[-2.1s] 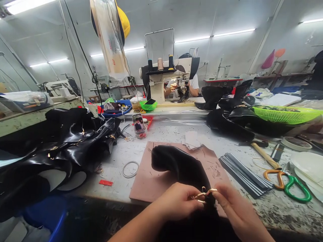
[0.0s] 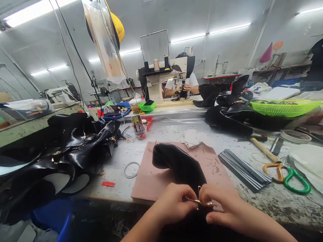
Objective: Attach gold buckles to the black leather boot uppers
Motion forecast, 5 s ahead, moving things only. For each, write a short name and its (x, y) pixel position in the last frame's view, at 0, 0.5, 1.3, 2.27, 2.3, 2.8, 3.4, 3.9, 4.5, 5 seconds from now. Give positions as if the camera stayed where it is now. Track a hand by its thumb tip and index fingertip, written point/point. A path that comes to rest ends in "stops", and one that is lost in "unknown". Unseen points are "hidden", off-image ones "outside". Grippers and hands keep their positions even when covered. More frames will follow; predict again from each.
black leather boot upper: (188, 172) (186, 170) (184, 173) (185, 172) (185, 172) (182, 169) stops
gold buckle: (200, 200) (197, 192) (198, 192) (196, 197) (196, 196) (190, 182) (190, 187) (192, 188) (190, 189) (192, 185)
left hand: (197, 207)/(200, 206) (194, 197)/(198, 195) (196, 204)/(197, 210) (203, 204)/(191, 206) (202, 203)/(191, 204) (194, 194)/(194, 189) (200, 201)/(194, 198) (199, 199)/(196, 200) (198, 202)/(189, 197) (197, 199)/(192, 197)
right hand: (205, 214)/(207, 210) (197, 194)/(201, 199) (197, 193)/(196, 198) (203, 183)/(200, 181) (204, 182)/(200, 178) (201, 193)/(196, 193) (205, 196)/(202, 198) (196, 193)/(195, 195) (194, 187)/(193, 195) (196, 183)/(194, 189)

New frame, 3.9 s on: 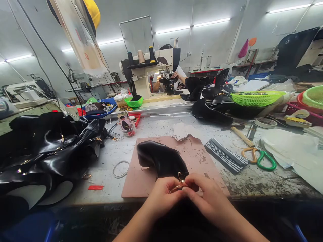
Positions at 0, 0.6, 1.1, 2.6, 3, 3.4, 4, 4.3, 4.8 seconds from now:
black leather boot upper: (170, 165) (170, 164) (170, 165) (168, 165) (169, 166) (170, 166) (169, 166) (172, 175) (146, 113)
gold buckle: (181, 182) (179, 183) (181, 179) (175, 178) (175, 184) (178, 184) (179, 189) (177, 191) hidden
left hand: (188, 192)/(185, 192) (187, 195)/(178, 191) (186, 192)/(181, 190) (184, 187)/(184, 189) (180, 181)/(179, 193) (184, 183)/(186, 195) (175, 178)/(174, 189) (168, 153)/(162, 137) (158, 148)/(159, 147)
right hand: (185, 187)/(184, 188) (183, 181)/(182, 189) (185, 176)/(183, 182) (186, 187)/(180, 185) (190, 191)/(190, 194) (183, 190)/(187, 195) (185, 194)/(190, 201) (187, 192)/(192, 192) (199, 158)/(198, 153)

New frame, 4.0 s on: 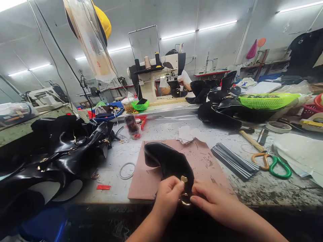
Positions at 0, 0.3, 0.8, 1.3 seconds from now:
black leather boot upper: (175, 168) (178, 177) (153, 115) (157, 164)
left hand: (181, 180)/(180, 191) (174, 155)/(168, 140) (165, 149)/(165, 149) (182, 173)/(183, 165)
right hand: (191, 197)/(196, 204) (193, 195)/(198, 196) (205, 161)/(204, 156) (177, 164)/(174, 148)

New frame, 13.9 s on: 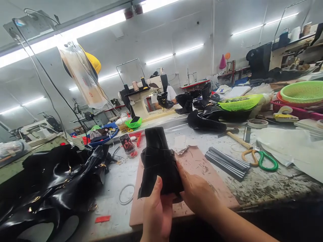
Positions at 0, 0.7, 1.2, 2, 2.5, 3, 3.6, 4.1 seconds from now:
black leather boot upper: (159, 165) (161, 165) (160, 166) (162, 164) (164, 166) (164, 166) (173, 166) hidden
left hand: (160, 175)/(159, 167) (163, 176)/(164, 167) (165, 174)/(169, 165) (156, 181)/(165, 168) (165, 185)/(173, 173) (166, 185)/(173, 173) (189, 212)/(191, 184) unknown
right hand: (185, 186)/(181, 161) (179, 184)/(174, 162) (183, 173)/(174, 156) (182, 177)/(174, 158) (184, 183)/(171, 166) (187, 184)/(175, 161) (181, 155)/(174, 151) (213, 146)/(211, 147)

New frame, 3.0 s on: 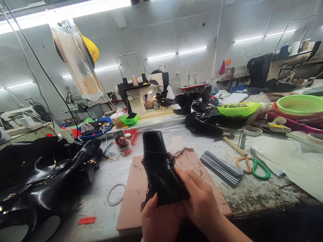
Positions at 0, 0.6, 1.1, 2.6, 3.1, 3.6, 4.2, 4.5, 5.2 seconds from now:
black leather boot upper: (161, 170) (169, 169) hidden (171, 188) (171, 188) (165, 189) (161, 195) stops
black adhesive strip: hidden hidden hidden (181, 198) (175, 205) (151, 195) (142, 186) (144, 188) hidden
left hand: (162, 191)/(170, 179) (186, 225)/(189, 191) unknown
right hand: (184, 191)/(174, 166) (179, 158)/(171, 153) (210, 151)/(208, 151) (184, 196)/(182, 202) (225, 195)/(230, 209) (182, 181)/(177, 183) (182, 200)/(180, 201) (181, 200)/(179, 201) (179, 201)/(178, 200)

